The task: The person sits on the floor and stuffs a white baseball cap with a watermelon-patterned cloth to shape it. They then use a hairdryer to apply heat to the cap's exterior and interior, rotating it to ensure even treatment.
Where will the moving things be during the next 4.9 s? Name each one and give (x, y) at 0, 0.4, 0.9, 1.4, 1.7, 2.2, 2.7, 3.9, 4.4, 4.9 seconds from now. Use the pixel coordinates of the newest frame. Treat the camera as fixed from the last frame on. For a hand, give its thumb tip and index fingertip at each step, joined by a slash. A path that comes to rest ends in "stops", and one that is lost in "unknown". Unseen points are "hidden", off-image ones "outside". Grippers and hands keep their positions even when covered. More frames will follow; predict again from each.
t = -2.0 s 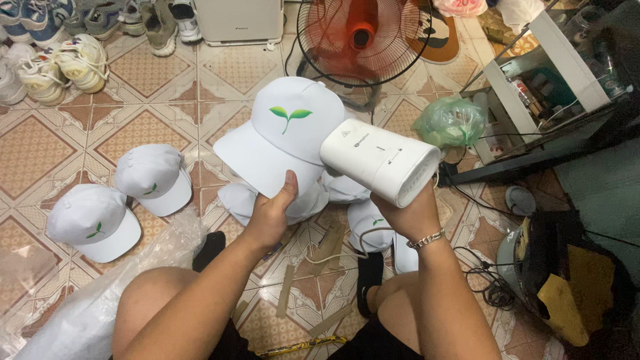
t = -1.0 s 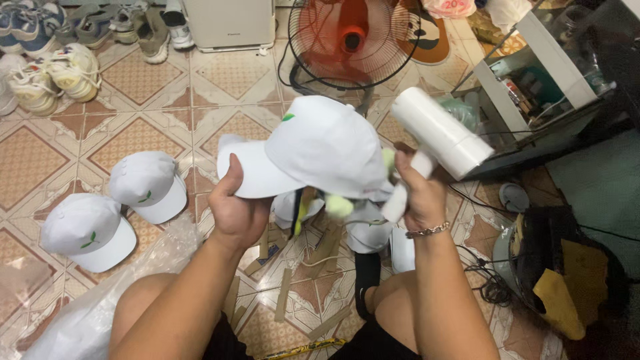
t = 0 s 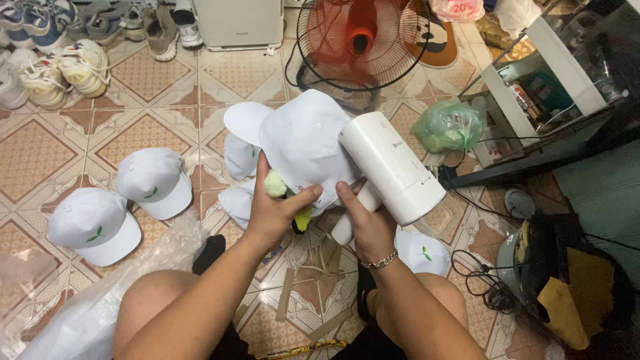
white baseball cap with green sprout logo: (300, 140) (307, 140) (301, 142) (278, 124) (287, 122) (270, 217) (259, 275) (285, 211) (290, 167) (289, 160)
white handheld hairdryer-like steamer: (391, 168) (396, 173) (382, 180) (372, 169) (377, 164) (418, 163) (429, 158) (410, 179) (361, 209) (362, 207)
watermelon-patterned plush: (277, 184) (288, 179) (293, 187) (262, 174) (288, 171) (276, 224) (268, 258) (256, 222) (250, 177) (247, 177)
yellow and dark blue cloth: (301, 218) hidden hidden hidden (286, 200) (297, 198) (208, 255) (195, 240) stops
left hand: (317, 192)/(283, 146) (321, 189)/(291, 166) (322, 187)/(305, 175) (294, 169)/(272, 161) (293, 176)/(284, 180) (237, 194)/(242, 186) (212, 228)/(206, 220) (262, 239)/(253, 201) (268, 202)/(260, 153) (271, 203)/(261, 149)
right hand: (340, 186)/(351, 186) (342, 184)/(351, 186) (335, 189)/(340, 192) (348, 200)/(354, 192) (353, 200)/(360, 190) (379, 198)/(392, 188) (398, 191)/(408, 188) (382, 217)/(393, 206) (349, 235)/(353, 214) (353, 233)/(356, 212)

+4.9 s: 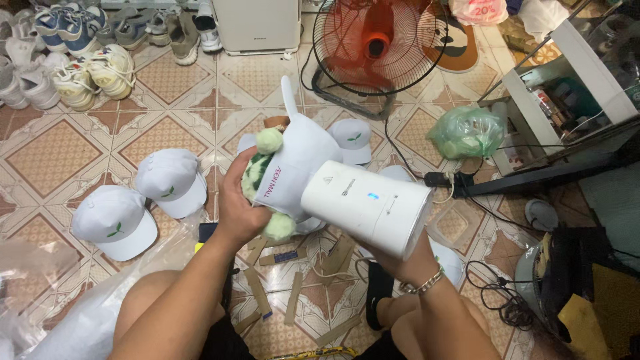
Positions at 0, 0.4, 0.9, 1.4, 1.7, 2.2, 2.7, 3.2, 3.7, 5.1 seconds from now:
white baseball cap with green sprout logo: (296, 160) (307, 169) (313, 191) (316, 193) (311, 199) (311, 194) (311, 192) (307, 190) (309, 191) (283, 165)
white handheld hairdryer-like steamer: (366, 207) (372, 210) (392, 192) (395, 187) (383, 195) (392, 184) (386, 189) (377, 198) (383, 186) (360, 193)
watermelon-patterned plush: (257, 175) (269, 186) (278, 194) (281, 196) (284, 199) (284, 195) (279, 195) (274, 194) (272, 194) (256, 194)
left hand: (279, 200)/(272, 149) (280, 203)/(282, 161) (281, 212)/(292, 166) (287, 216)/(296, 168) (278, 216)/(297, 173) (281, 217)/(296, 168) (279, 215)/(293, 168) (276, 216)/(288, 168) (273, 215)/(284, 167) (245, 193)/(266, 178)
right hand: (357, 232)/(361, 212) (364, 234)/(370, 209) (382, 228)/(387, 211) (379, 229)/(388, 217) (376, 234)/(382, 214) (380, 227)/(389, 216) (377, 230)/(386, 214) (376, 236)/(384, 218) (380, 228)/(388, 216) (348, 223)/(356, 210)

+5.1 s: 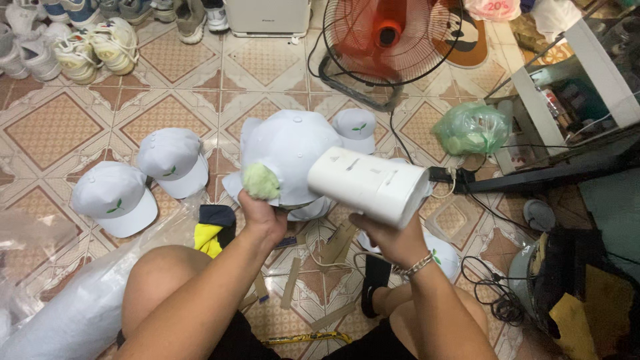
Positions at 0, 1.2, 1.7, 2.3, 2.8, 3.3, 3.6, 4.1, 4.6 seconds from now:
white handheld hairdryer-like steamer: (369, 186) (372, 190) (385, 180) (367, 199) (369, 195) (367, 204) (368, 202) (368, 203) (354, 217)
watermelon-patterned plush: (261, 181) (270, 186) (276, 191) (275, 195) (280, 193) stops
left hand: (250, 179)/(271, 165) (259, 180)/(276, 170) (264, 182)/(262, 163) (263, 185)/(257, 159) (264, 187)/(252, 161) (270, 184)/(263, 158) stops
right hand: (355, 215)/(364, 203) (361, 219)/(369, 206) (366, 218)/(375, 210) (363, 225)/(370, 210) (359, 226)/(363, 202) (362, 233)/(368, 206) (367, 229)/(375, 207) (366, 229)/(372, 205) (364, 231)/(369, 208)

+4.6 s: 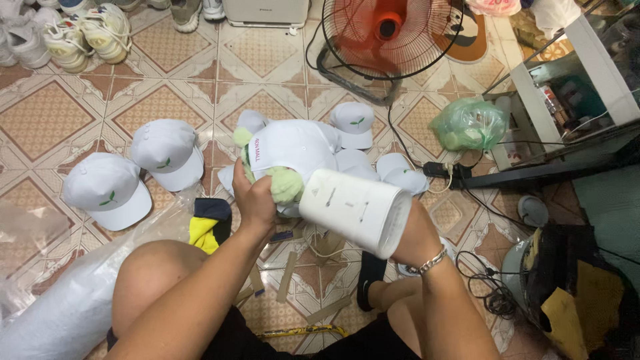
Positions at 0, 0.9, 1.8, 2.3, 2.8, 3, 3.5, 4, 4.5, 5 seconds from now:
white baseball cap with green sprout logo: (291, 155) (290, 152) (288, 149) (287, 147) (287, 144) (289, 142) (297, 145) (301, 191) (336, 161) (319, 158)
white handheld hairdryer-like steamer: (355, 211) (385, 174) (368, 185) (355, 202) (366, 190) (349, 210) (481, 179) (409, 166) (422, 173) (410, 159)
watermelon-patterned plush: (283, 184) (264, 179) (246, 179) (238, 183) (238, 182) (234, 178) (202, 137) hidden hidden hidden
left hand: (270, 175)/(263, 150) (252, 171)/(266, 160) (237, 169)/(265, 153) (236, 167)/(267, 147) (231, 167)/(267, 145) (227, 165)/(269, 142) (215, 143)/(267, 130) (257, 125)/(307, 133) (276, 168)/(317, 162) (288, 192)/(302, 162)
right hand: (365, 226)/(370, 202) (369, 214)/(377, 206) (356, 219)/(362, 202) (357, 228)/(359, 206) (360, 226)/(358, 202) (357, 236)/(359, 205) (423, 203)/(430, 197) (368, 205)/(373, 196) (372, 188)/(384, 187) (367, 180)/(370, 182)

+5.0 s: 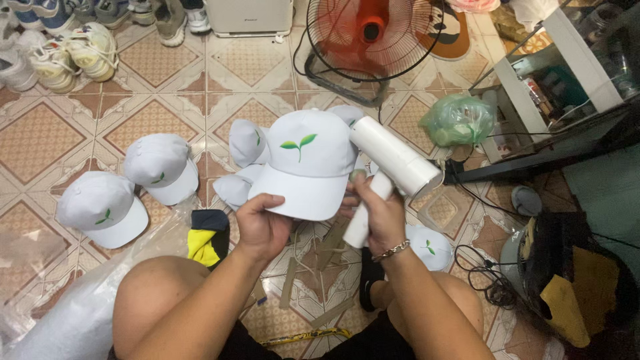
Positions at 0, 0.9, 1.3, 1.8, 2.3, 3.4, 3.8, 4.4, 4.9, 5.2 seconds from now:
white baseball cap with green sprout logo: (306, 162) (286, 161) (290, 163) (285, 158) (283, 153) (287, 154) (314, 153) (373, 165) (349, 170) (329, 176)
white handheld hairdryer-like steamer: (395, 158) (373, 161) (379, 160) (375, 164) (365, 172) (384, 156) (430, 149) (437, 158) (408, 154) (399, 160)
watermelon-patterned plush: hidden hidden hidden hidden hidden hidden (281, 116) (332, 146) (309, 152) (291, 152)
left hand: (277, 198)/(290, 167) (272, 203)/(279, 174) (278, 203)/(283, 178) (286, 196)/(286, 167) (270, 197)/(274, 155) (263, 202)/(276, 161) (281, 220)/(293, 156) (343, 257)/(332, 193) (311, 236)/(327, 192) (304, 220)/(310, 179)
right hand: (355, 181)/(358, 183) (351, 198)/(359, 195) (354, 196)/(363, 192) (352, 195)/(361, 191) (350, 202)/(357, 198) (355, 191)/(363, 189) (394, 165)/(385, 163) (392, 173)/(376, 156) (382, 177)/(365, 163) (369, 175)/(355, 169)

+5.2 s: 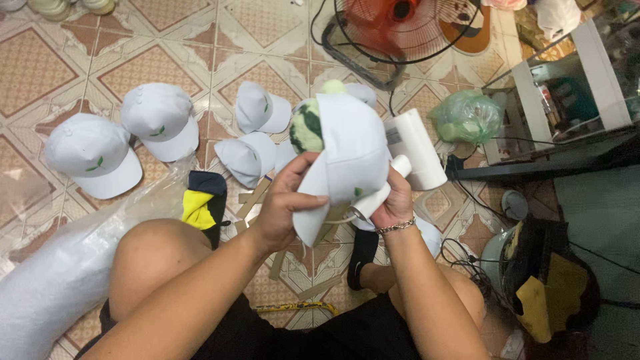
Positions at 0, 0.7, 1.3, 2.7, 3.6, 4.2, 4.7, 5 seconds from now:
white baseball cap with green sprout logo: (346, 158) (313, 135) (308, 138) (317, 140) (315, 139) (316, 149) (313, 160) (313, 159)
white handheld hairdryer-like steamer: (417, 151) (359, 176) (376, 162) (378, 168) (381, 162) (348, 210) (335, 224) (333, 223)
watermelon-patterned plush: (309, 126) (278, 122) (275, 122) (284, 121) (277, 120) (285, 126) (280, 135) (281, 134)
left hand: (321, 201)/(329, 159) (301, 186)/(303, 148) (303, 192)/(305, 152) (300, 196)/(308, 153) (297, 193)/(304, 151) (292, 188)/(304, 150) stops
right hand: (384, 162)/(368, 154) (352, 208)/(358, 181) (359, 202)/(364, 177) (371, 207)/(380, 191) (367, 201)/(373, 178) (366, 220)/(368, 204) (356, 220)/(363, 214) (354, 220)/(359, 213)

